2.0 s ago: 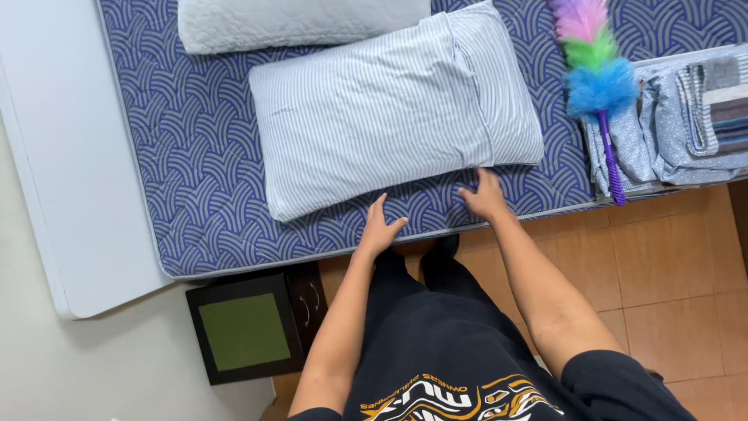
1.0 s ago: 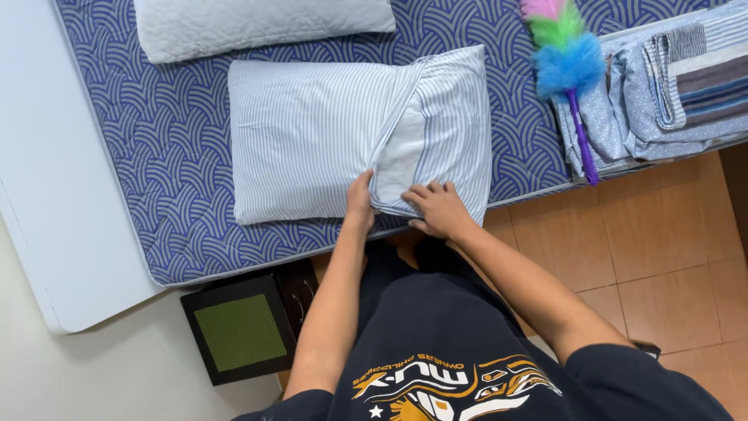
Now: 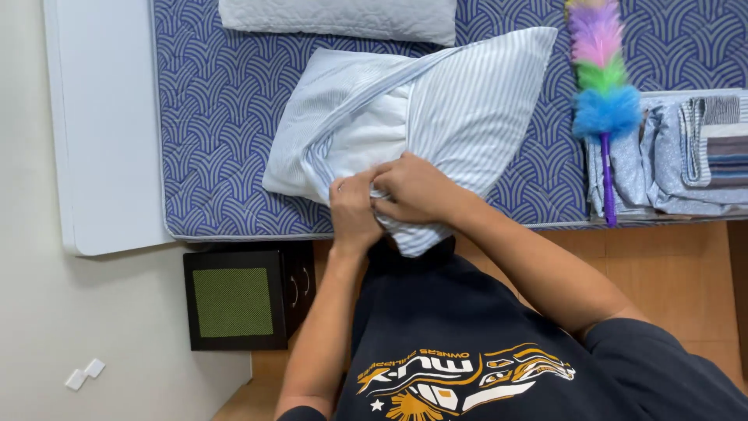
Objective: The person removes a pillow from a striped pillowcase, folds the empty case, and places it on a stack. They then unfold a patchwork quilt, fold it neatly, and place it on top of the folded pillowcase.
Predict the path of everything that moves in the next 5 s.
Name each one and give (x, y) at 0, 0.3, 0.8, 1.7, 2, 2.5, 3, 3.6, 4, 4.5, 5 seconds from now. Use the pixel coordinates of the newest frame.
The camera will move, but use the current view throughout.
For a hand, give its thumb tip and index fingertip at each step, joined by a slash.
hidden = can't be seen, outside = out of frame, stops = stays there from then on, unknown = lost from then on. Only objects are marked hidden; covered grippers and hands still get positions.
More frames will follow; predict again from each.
blue and white striped pillowcase: (411, 126) (387, 139) (382, 144) (372, 139) (378, 143) (396, 151) (401, 148) (406, 150) (406, 136) (396, 132) (401, 137)
white quilted pillow: (380, 131) (371, 142) (411, 159) (395, 159) (383, 143) (420, 166) (439, 159) (451, 160) (443, 161) (431, 166) (435, 161)
left hand: (378, 195)/(365, 167) (372, 205)/(360, 191) (418, 220)/(421, 200) (416, 231)/(408, 217) (364, 188)/(361, 177) (406, 222)/(434, 199) (431, 211)/(448, 190) (460, 213)/(455, 181) (438, 161)/(437, 173) (422, 192)/(405, 200) (453, 173)/(436, 185)
right hand: (377, 208)/(388, 195) (387, 215)/(384, 182) (421, 231)/(442, 216) (421, 193)/(418, 165) (392, 159)/(391, 160) (434, 201)/(434, 197) (477, 191)/(492, 181) (472, 195)/(469, 180) (472, 201)/(483, 180) (473, 187)/(486, 161) (469, 179)/(469, 180)

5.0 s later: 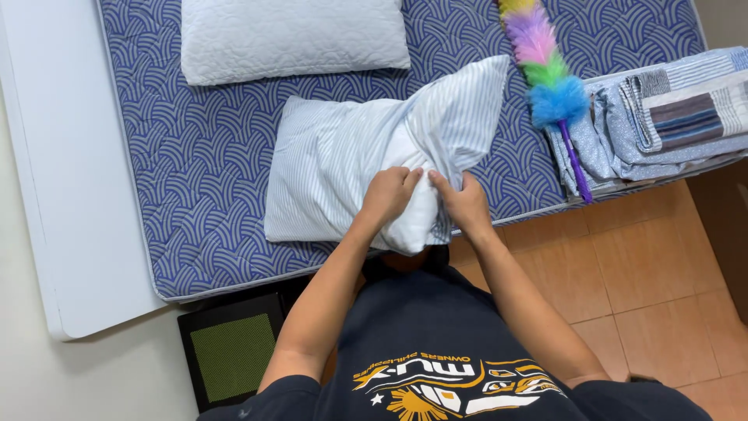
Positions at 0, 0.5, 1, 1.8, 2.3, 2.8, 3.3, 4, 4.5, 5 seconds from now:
blue and white striped pillowcase: (368, 150) (355, 152) (348, 138) (332, 148) (313, 150) (294, 150) (324, 173) (334, 170) (311, 170) (337, 152)
white quilted pillow: (403, 164) (393, 159) (389, 168) (391, 157) (358, 187) (354, 206) (374, 202) (416, 166) (379, 156) (436, 162)
left hand: (421, 171)/(409, 187) (416, 147)/(407, 172) (382, 166)/(375, 191) (402, 193)/(389, 210) (390, 169)/(346, 143) (361, 185)/(350, 183) (384, 201)/(372, 197) (410, 146)/(409, 150) (337, 218)/(350, 214) (330, 201)/(337, 213)
right hand: (438, 174)/(439, 176) (417, 184)/(422, 158) (460, 161)/(468, 152) (453, 79)/(455, 51) (396, 136)/(399, 97) (374, 128)/(361, 112) (408, 146)/(417, 136) (407, 186)/(421, 162) (394, 168)/(395, 164) (496, 158)/(490, 163)

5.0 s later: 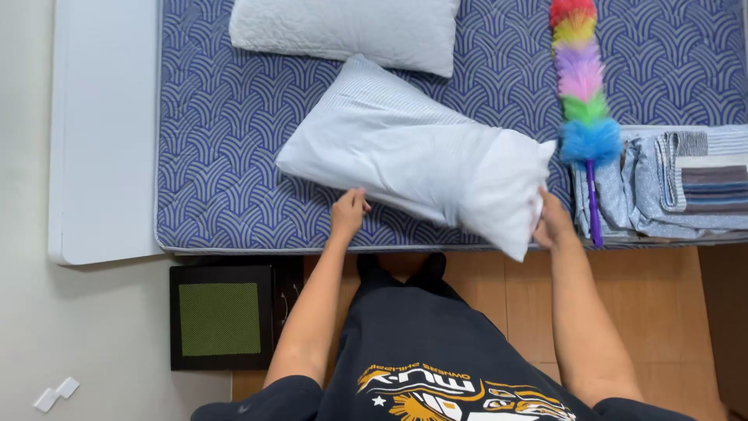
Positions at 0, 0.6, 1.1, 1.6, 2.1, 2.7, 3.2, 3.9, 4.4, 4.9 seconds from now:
blue and white striped pillowcase: (380, 143) (401, 153) (413, 152) (431, 168) (397, 173) (395, 173) (382, 167) (377, 180) (359, 179) (380, 190)
white quilted pillow: (473, 175) (489, 185) (488, 172) (511, 181) (470, 186) (468, 187) (475, 188) (480, 173) (484, 147) (496, 176)
left hand: (361, 190)/(365, 203) (305, 184)/(277, 187) (313, 172)/(328, 175) (354, 198)/(331, 221) (315, 195)/(312, 225) (298, 205)/(314, 226) (306, 196)/(321, 215) (274, 224)/(281, 234) (235, 223)/(230, 237) (281, 222)/(282, 229)
right hand: (536, 186)/(526, 190) (488, 233)/(513, 232) (463, 211)/(485, 216) (469, 185)/(470, 185) (470, 216)/(462, 234) (449, 223)/(447, 232) (442, 206)/(441, 205) (520, 215)/(534, 231) (532, 160)/(536, 152) (539, 203)/(523, 206)

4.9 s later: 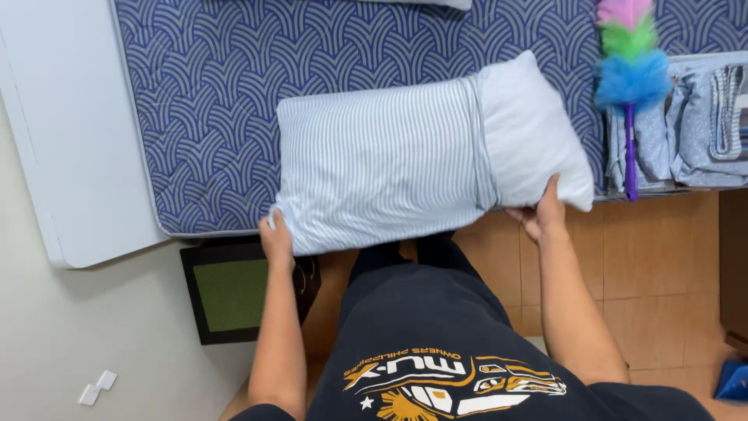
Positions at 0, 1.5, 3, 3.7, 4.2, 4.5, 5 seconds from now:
blue and white striped pillowcase: (380, 164) (325, 143) (433, 172) (402, 191) (423, 160) (421, 171) (407, 185)
white quilted pillow: (508, 140) (234, 107) (251, 175) (264, 190) (261, 160) (259, 177) (272, 181)
left hand: (277, 209)/(278, 215) (347, 246)/(360, 243) (158, 176)/(176, 175) (208, 196)/(200, 196) (273, 169)/(244, 157) (290, 157)/(280, 173) (272, 158)/(273, 176)
right hand: (557, 170)/(538, 172) (440, 135)/(414, 135) (655, 131)/(641, 156) (557, 150)/(561, 168) (493, 167)/(527, 144) (527, 135)/(543, 148) (508, 150)/(524, 168)

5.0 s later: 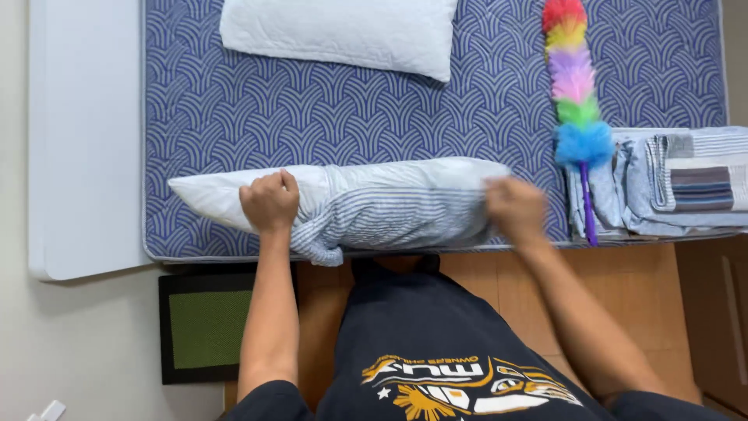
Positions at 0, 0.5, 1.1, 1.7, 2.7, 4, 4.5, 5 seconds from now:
blue and white striped pillowcase: (403, 208) (422, 189) (434, 143) (390, 130) (406, 153) (405, 196) (412, 201) (419, 225)
white quilted pillow: (275, 199) (272, 191) (276, 153) (259, 133) (227, 169) (261, 252) (260, 257) (278, 245)
left hand: (282, 171)/(280, 188) (275, 160)/(264, 179) (337, 210)/(312, 200) (240, 190)/(252, 204) (198, 193)/(223, 218) (255, 218)/(256, 236) (252, 224)/(255, 242) (231, 214)/(238, 230)
right hand: (498, 174)/(511, 192) (494, 182)/(519, 169) (482, 201)/(500, 195) (472, 183)/(483, 184) (544, 149)/(530, 148) (448, 151)/(460, 130) (354, 211)/(376, 193) (423, 207)/(448, 206)

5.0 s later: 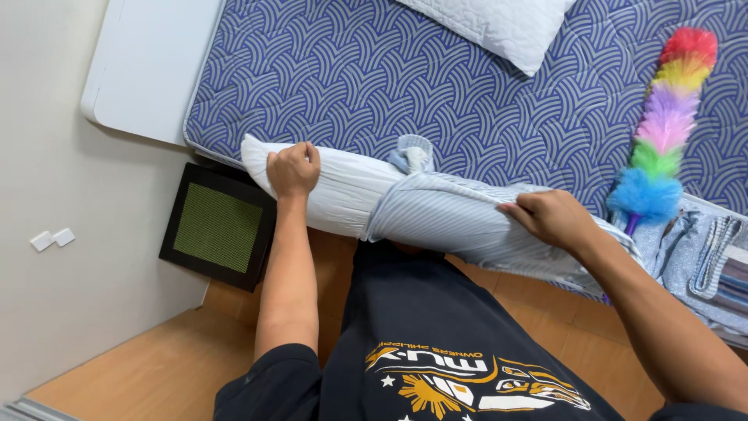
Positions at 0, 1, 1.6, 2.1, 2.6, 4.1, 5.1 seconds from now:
blue and white striped pillowcase: (485, 225) (486, 205) (510, 212) (500, 178) (488, 102) (552, 213) (502, 201)
white quilted pillow: (333, 189) (335, 172) (285, 150) (315, 141) (374, 77) (386, 120) (372, 109)
left hand: (309, 142)/(308, 160) (399, 157)/(393, 155) (342, 97)/(333, 122) (341, 90)/(329, 108) (345, 175)/(329, 160) (385, 135)/(360, 117) (403, 173)/(409, 186)
right hand: (503, 209)/(526, 218) (603, 187)/(594, 188) (720, 242)/(747, 261) (671, 195)/(663, 191) (516, 193)/(533, 201) (650, 233)/(633, 219) (506, 239)/(493, 259)

